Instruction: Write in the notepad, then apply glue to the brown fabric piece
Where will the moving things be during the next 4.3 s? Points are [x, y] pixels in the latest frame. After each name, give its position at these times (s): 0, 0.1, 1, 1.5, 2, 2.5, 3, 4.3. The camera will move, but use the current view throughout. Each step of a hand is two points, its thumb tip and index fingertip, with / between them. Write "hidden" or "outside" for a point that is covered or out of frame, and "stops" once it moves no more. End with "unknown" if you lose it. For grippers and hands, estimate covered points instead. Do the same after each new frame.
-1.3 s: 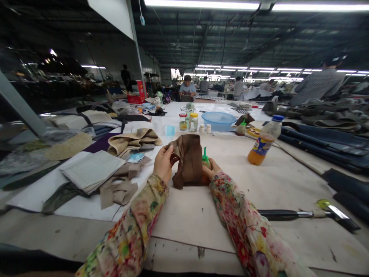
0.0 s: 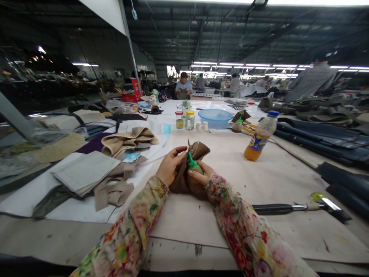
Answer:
brown fabric piece: [186, 171] [186, 172] [184, 179] [183, 180] [182, 174] [183, 182] stops
glue squeeze bottle with green nozzle: [196, 173] [197, 173] [198, 183] [198, 183] [200, 181] [199, 177] [197, 175] [196, 177]
left hand: [188, 153]/[185, 148] [191, 155]/[188, 150] [189, 157]/[190, 156] [188, 158]/[188, 159] [178, 153]/[179, 154] [186, 154]/[186, 156] [189, 158]/[187, 157] [184, 153]/[183, 156]

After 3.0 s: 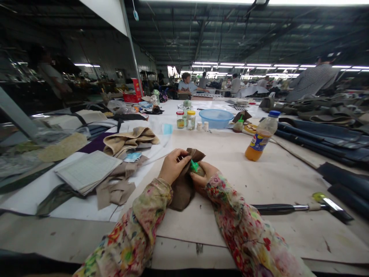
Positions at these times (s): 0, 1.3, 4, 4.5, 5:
brown fabric piece: [184, 181] [186, 182] hidden [182, 192] [182, 195]
glue squeeze bottle with green nozzle: [198, 175] [197, 176] [203, 188] [192, 180] [196, 184]
right hand: [190, 174]/[192, 169] [188, 174]/[191, 172] [200, 169]/[189, 178] [185, 176]/[186, 169] [195, 171]/[186, 176]

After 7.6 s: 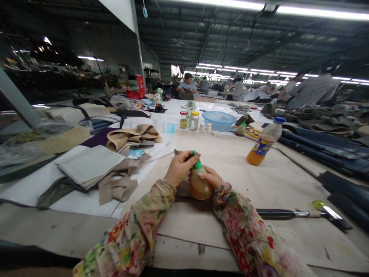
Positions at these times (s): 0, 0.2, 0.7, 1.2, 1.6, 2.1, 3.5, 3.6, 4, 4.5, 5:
left hand: [201, 156]/[200, 157] [200, 154]/[200, 158] [201, 161]/[199, 156] [196, 154]/[197, 158] [195, 150]/[199, 154] [200, 155]/[200, 156] [196, 155]/[194, 157] [195, 155]/[193, 157] [190, 150]/[189, 160] [198, 155]/[194, 145] [191, 150]/[189, 155]

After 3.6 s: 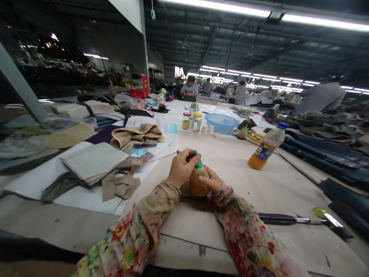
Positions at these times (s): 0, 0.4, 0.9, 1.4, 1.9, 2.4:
left hand: [200, 156]/[198, 158] [196, 151]/[194, 160] [204, 156]/[199, 146] [196, 151]/[194, 156] [193, 147]/[193, 147] [194, 154]/[194, 155]

